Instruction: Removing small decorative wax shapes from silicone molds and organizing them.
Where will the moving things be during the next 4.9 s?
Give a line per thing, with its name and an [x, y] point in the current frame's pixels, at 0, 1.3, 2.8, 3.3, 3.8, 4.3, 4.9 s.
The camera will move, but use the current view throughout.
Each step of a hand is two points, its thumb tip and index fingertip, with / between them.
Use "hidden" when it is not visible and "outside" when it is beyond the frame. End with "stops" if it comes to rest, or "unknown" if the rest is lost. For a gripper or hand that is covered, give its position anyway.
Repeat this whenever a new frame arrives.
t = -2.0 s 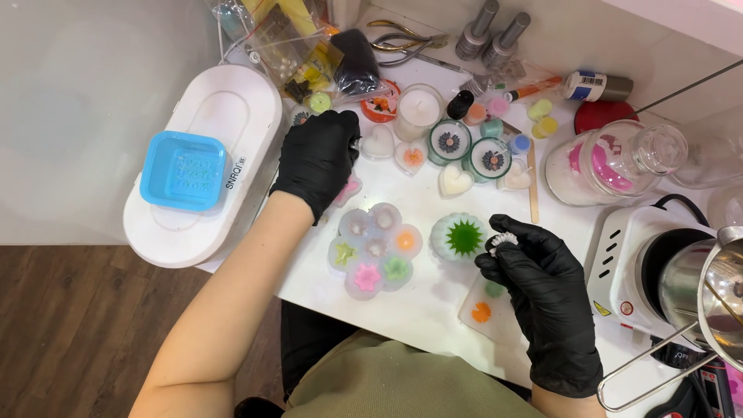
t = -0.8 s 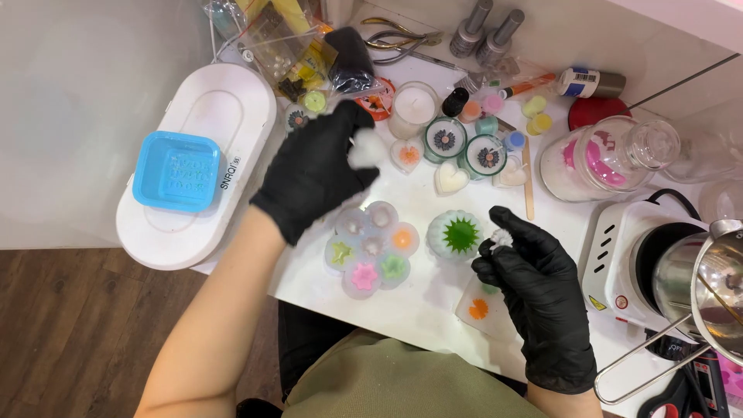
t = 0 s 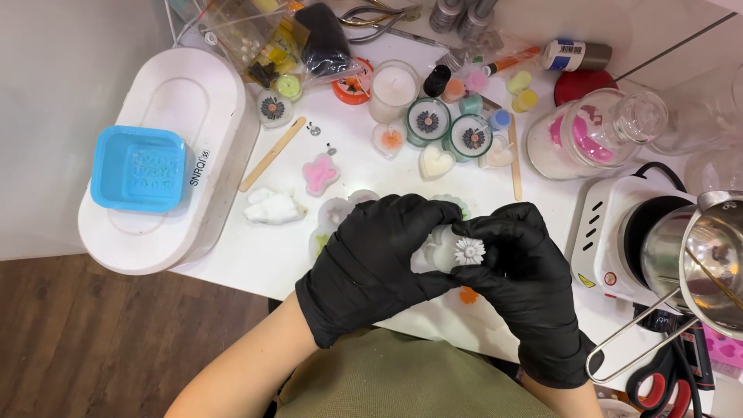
rectangular silicone flower mold: [476, 295] [476, 295] [476, 295] [476, 295] [493, 281] [514, 289] [478, 258]
pale gray wax daisy: [469, 251] [451, 254] [360, 130] stops
white heart-shaped tealight: [439, 251] [449, 256] [359, 131] stops
pale gray wax daisy: hidden hidden [502, 283] [502, 283] [511, 285] [534, 298] [495, 276]
orange wax daisy: [468, 295] [468, 295] [468, 295] [468, 295] [483, 307] [487, 318] [439, 278]
left hand: [454, 279]/[457, 216] [448, 285]/[460, 217] [345, 167]/[374, 110] [473, 333]/[473, 257] [470, 296]/[474, 267] [493, 301]/[496, 272] [487, 292]/[474, 232]
right hand: [452, 276]/[471, 230] [506, 242]/[495, 225] [537, 260]/[547, 242] [530, 316]/[535, 289] [555, 314]/[542, 284] [561, 309]/[546, 281] [506, 294]/[508, 270]

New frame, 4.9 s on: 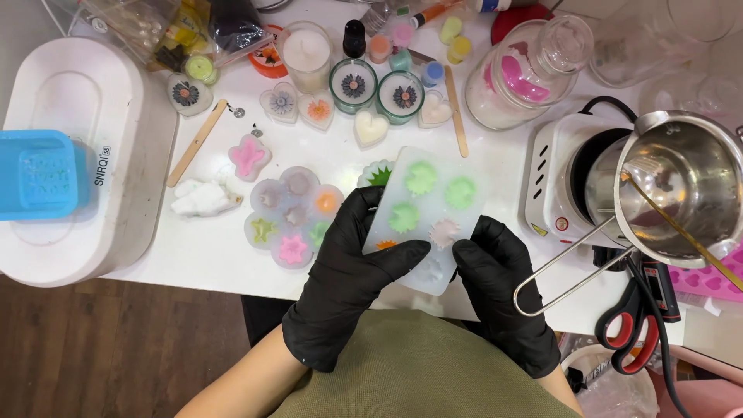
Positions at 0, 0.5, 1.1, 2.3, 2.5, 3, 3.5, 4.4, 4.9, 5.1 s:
left hand: [421, 251]/[406, 191] [413, 249]/[401, 194] [416, 250]/[400, 192] [431, 255]/[423, 194] [437, 248]/[429, 201] [430, 246]/[429, 201] [406, 242]/[423, 201] [422, 247]/[423, 198] [420, 245]/[419, 198] [415, 240]/[419, 195]

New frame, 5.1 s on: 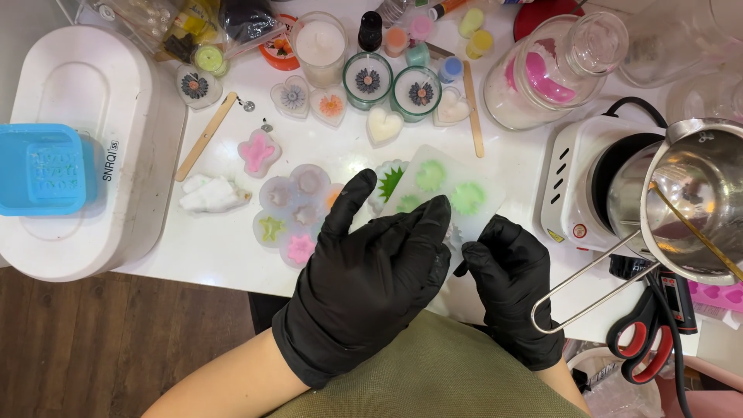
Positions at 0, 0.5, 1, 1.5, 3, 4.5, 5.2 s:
rectangular silicone flower mold: [443, 212] [457, 229] [482, 241] [466, 236] stops
pale gray wax daisy: [452, 236] [445, 234] [444, 221] [433, 214] [474, 184] [472, 196] [420, 213]
cream heart-shaped tealight: [383, 125] [383, 125] [383, 125] [383, 125] [380, 136] [372, 144] [384, 210]
orange wax daisy: hidden [403, 253] [450, 254] stops
left hand: [430, 246]/[437, 200] [431, 254]/[447, 207] [414, 218]/[439, 201] [402, 223]/[431, 191] [366, 158]/[378, 110] [361, 151]/[388, 115] [401, 236]/[405, 168]
right hand: [469, 251]/[475, 229] [491, 252]/[489, 233] [523, 271]/[516, 258] [513, 259]/[516, 239] [465, 201]/[477, 176] [469, 209]/[476, 186] [410, 230]/[425, 183]

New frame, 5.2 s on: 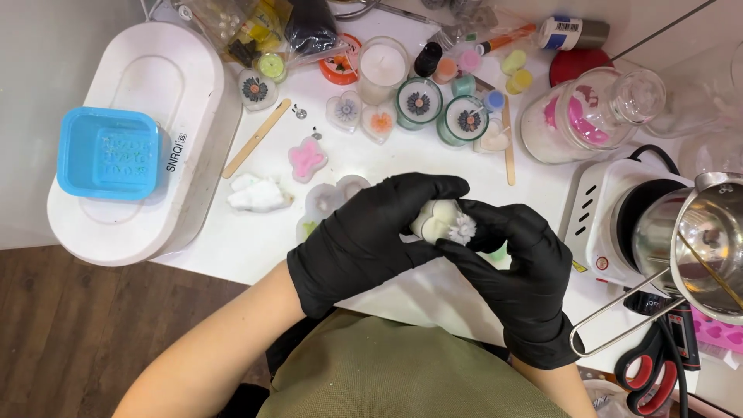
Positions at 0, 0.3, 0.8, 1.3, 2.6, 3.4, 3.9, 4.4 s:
rectangular silicone flower mold: [496, 254] [496, 254] [496, 254] [496, 254] [496, 254] [496, 254] [496, 254] [529, 257]
pale gray wax daisy: [461, 229] [449, 237] [447, 241] [445, 250] [404, 163] [412, 153] [417, 147] [417, 147]
cream heart-shaped tealight: [437, 222] [432, 229] [435, 241] [443, 247] [404, 164] [411, 153] [416, 146] [416, 146]
orange wax daisy: [477, 273] [477, 273] [477, 273] [477, 273] [477, 273] [477, 273] [477, 273] [497, 277]
left hand: [447, 248]/[462, 185] [443, 259]/[455, 178] [435, 267]/[458, 181] [443, 282]/[479, 190] [392, 160]/[418, 152] [452, 211]/[492, 194] [473, 308]/[468, 262] [486, 283]/[478, 263]
right hand: [450, 243]/[472, 201] [444, 258]/[461, 208] [437, 272]/[451, 210] [449, 287]/[465, 249] [509, 266]/[512, 257] [519, 297]/[520, 297] [524, 314]/[538, 292] [544, 316]/[550, 287]

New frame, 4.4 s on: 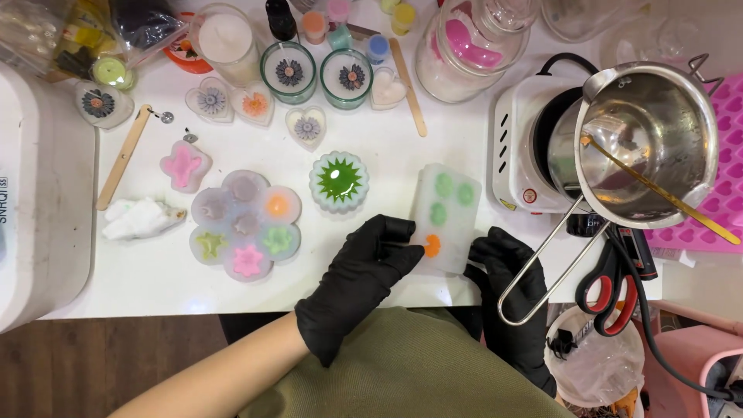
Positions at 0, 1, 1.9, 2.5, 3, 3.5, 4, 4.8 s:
orange wax daisy: [431, 245] [426, 242] [428, 243] [429, 243] [437, 247] [440, 251] [440, 252] [465, 230]
left hand: [417, 255]/[411, 234] [405, 259]/[406, 230] [399, 256]/[407, 232] [403, 257]/[411, 232] [408, 262]/[403, 231] [415, 269]/[407, 237] [415, 270]/[409, 231] [409, 294]/[405, 237]
right hand: [494, 268]/[497, 235] [446, 271]/[448, 257] [447, 281]/[450, 262] [450, 277]/[451, 264] [453, 277]/[461, 256] [438, 274]/[447, 229] [451, 272]/[446, 242] [485, 228]/[470, 222]

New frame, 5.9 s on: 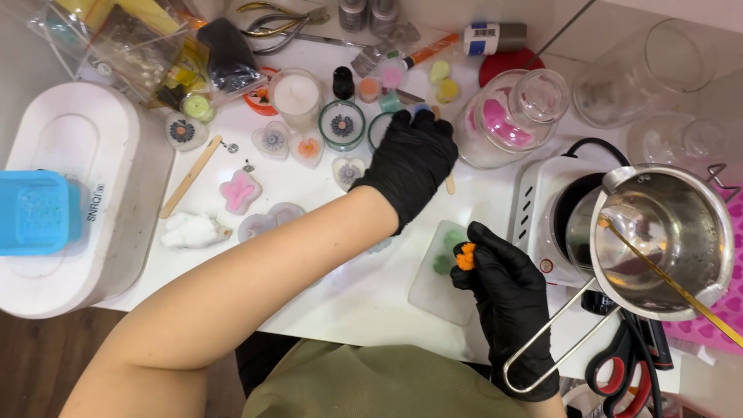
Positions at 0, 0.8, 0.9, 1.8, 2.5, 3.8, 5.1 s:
orange wax daisy: [466, 257] [471, 251] [485, 251] [375, 259] [364, 266] [370, 279] [379, 243]
pinkish white heart-shaped tealight: hidden hidden hidden [354, 263] [350, 268] [354, 282] [375, 244]
left hand: [426, 158]/[432, 148] [442, 172]/[447, 171] [437, 172]/[447, 161] [372, 284]/[342, 233] [369, 292]/[342, 233] [373, 307]/[360, 240] [385, 264]/[387, 205]
right hand: [479, 258]/[477, 231] [482, 247]/[478, 222] [496, 249]/[492, 226] [392, 263]/[396, 230] [398, 285]/[395, 262] [399, 314]/[393, 280] [426, 284]/[438, 263]

